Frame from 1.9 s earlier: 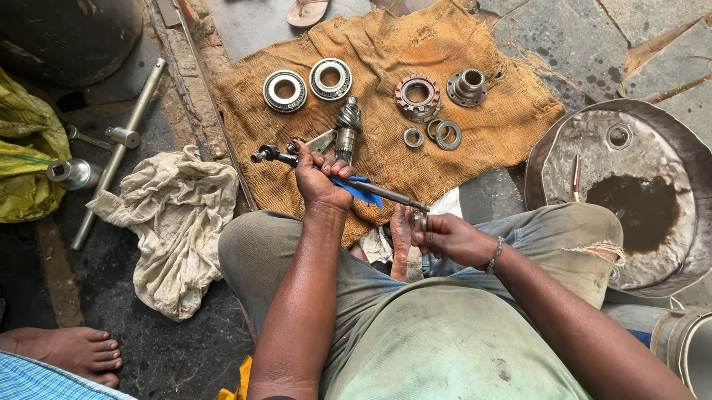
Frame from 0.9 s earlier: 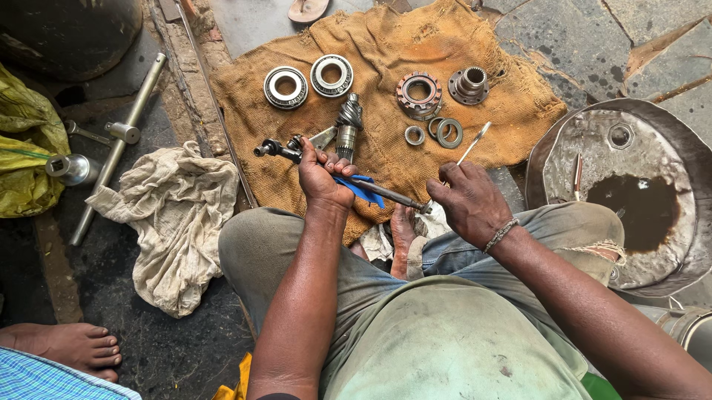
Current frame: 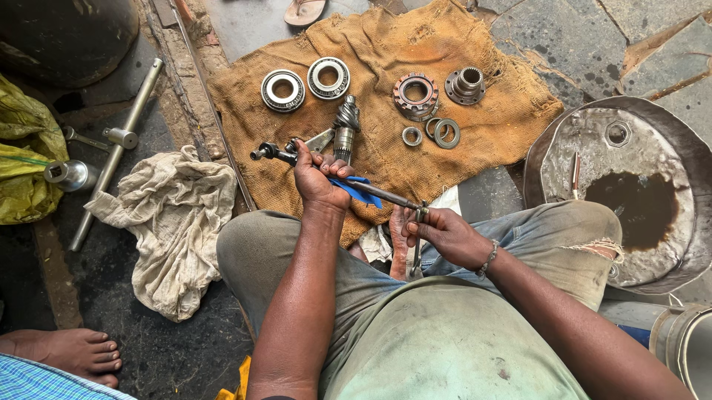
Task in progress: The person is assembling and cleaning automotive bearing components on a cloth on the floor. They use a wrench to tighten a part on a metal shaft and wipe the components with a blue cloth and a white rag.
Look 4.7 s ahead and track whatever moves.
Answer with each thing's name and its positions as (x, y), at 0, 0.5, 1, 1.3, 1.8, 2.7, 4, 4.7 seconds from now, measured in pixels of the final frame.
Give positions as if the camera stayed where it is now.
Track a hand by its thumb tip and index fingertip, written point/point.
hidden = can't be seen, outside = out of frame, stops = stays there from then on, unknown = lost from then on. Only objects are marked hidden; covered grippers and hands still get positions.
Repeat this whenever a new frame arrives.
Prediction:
silver open-end wrench: (418, 240) (428, 223) (464, 186) (471, 177) (427, 233) (476, 174) (428, 240) (476, 180)
right hand: (411, 227)/(406, 234) (429, 213)/(416, 223) (440, 201)/(430, 194) (449, 207)/(429, 201) (428, 219)/(417, 214) (460, 207)/(429, 204) (430, 219)/(419, 216) (448, 207)/(429, 199)

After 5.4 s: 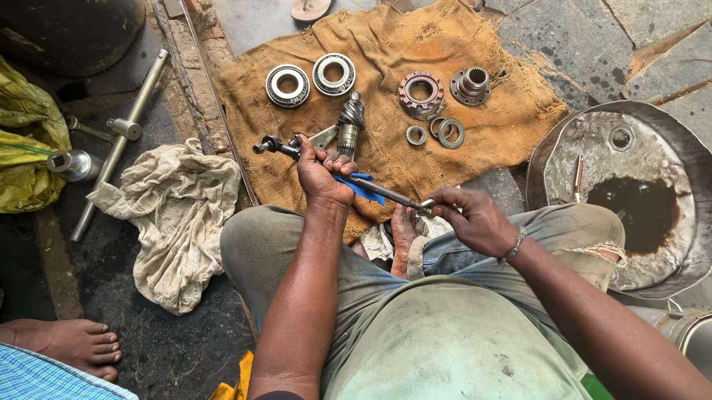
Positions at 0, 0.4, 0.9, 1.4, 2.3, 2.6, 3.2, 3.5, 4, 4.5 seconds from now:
silver open-end wrench: (445, 207) (430, 237) (482, 184) (480, 185) (431, 238) (432, 238) (481, 184) (478, 185) (431, 235) (428, 221)
right hand: (432, 209)/(426, 205) (434, 215)/(421, 212) (454, 200)/(443, 194) (446, 207)/(431, 199) (433, 215)/(419, 215) (432, 216)/(419, 216) (453, 206)/(440, 199) (447, 211)/(430, 199) (431, 215)/(420, 215) (431, 215)/(423, 212)

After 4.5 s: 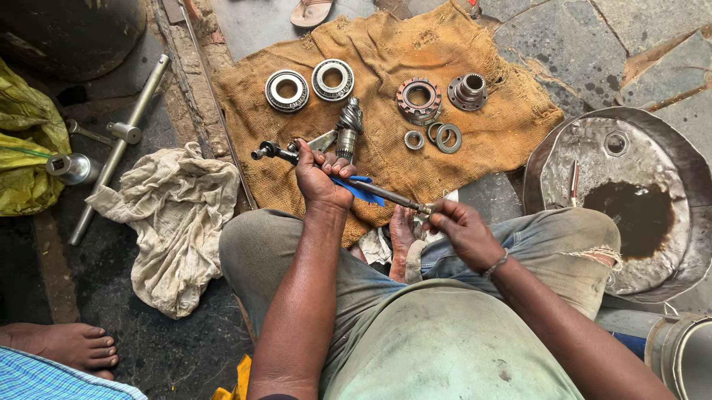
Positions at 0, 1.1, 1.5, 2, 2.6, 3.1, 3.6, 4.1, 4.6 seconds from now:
silver open-end wrench: (427, 224) (476, 190) (426, 241) (443, 201) (482, 192) (445, 215) (431, 241) (479, 193) (470, 205)
right hand: (430, 218)/(422, 216) (442, 212)/(427, 205) (428, 222)/(415, 220) (436, 204)/(429, 200) (449, 216)/(430, 207) (434, 217)/(427, 211) (429, 222)/(421, 221) (447, 213)/(429, 204) (437, 217)/(427, 208)

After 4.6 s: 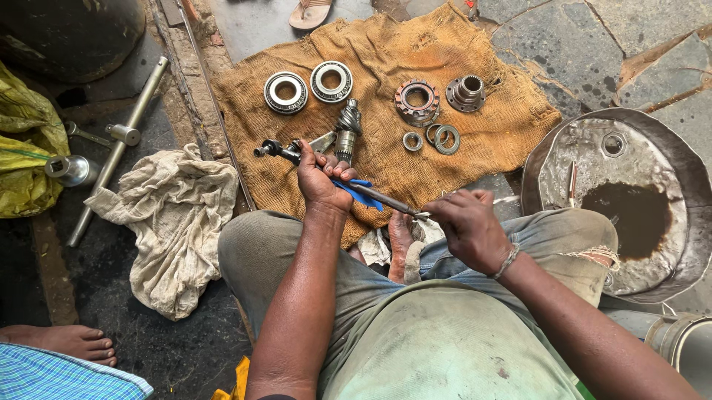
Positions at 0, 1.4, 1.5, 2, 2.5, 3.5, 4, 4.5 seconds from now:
silver open-end wrench: (469, 207) (422, 243) (422, 243) (475, 207) (481, 191) (424, 230) (430, 239) (483, 192)
right hand: (437, 218)/(427, 209) (429, 220)/(416, 223) (429, 219)/(416, 222) (448, 210)/(440, 205) (450, 215)/(430, 206) (428, 223)/(418, 220) (429, 222)/(421, 223) (449, 207)/(432, 201)

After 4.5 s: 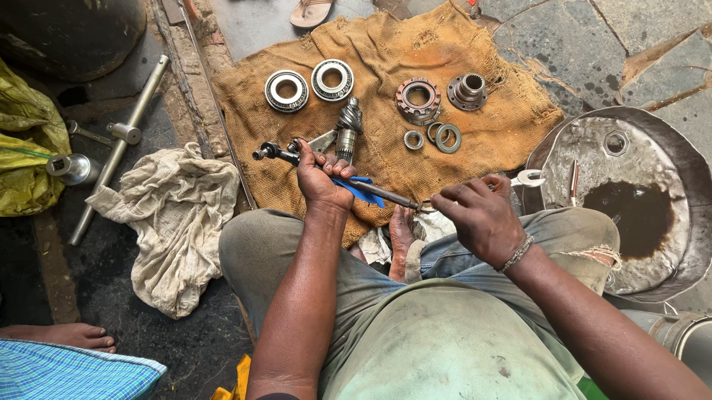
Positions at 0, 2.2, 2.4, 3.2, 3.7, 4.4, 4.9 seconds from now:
silver open-end wrench: (484, 191) (439, 222) (438, 222) (436, 214) stops
right hand: (450, 206)/(434, 200) (414, 203)/(416, 203) (414, 206)/(413, 209) (415, 203)/(415, 206) stops

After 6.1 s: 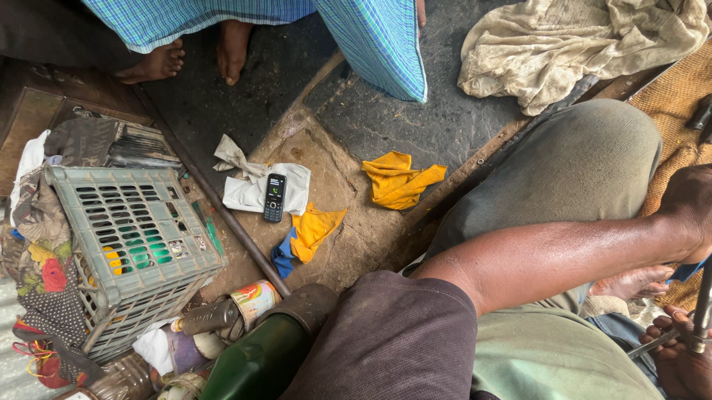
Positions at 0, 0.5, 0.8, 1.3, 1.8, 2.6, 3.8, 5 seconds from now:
metal shaft with blue-handled pliers: hidden (688, 228) (711, 232) outside stops
silver open-end wrench: (662, 340) (670, 344) outside outside outside (688, 377) outside outside
right hand: (680, 309)/(666, 306) (674, 339)/(690, 322) outside outside outside outside outside outside

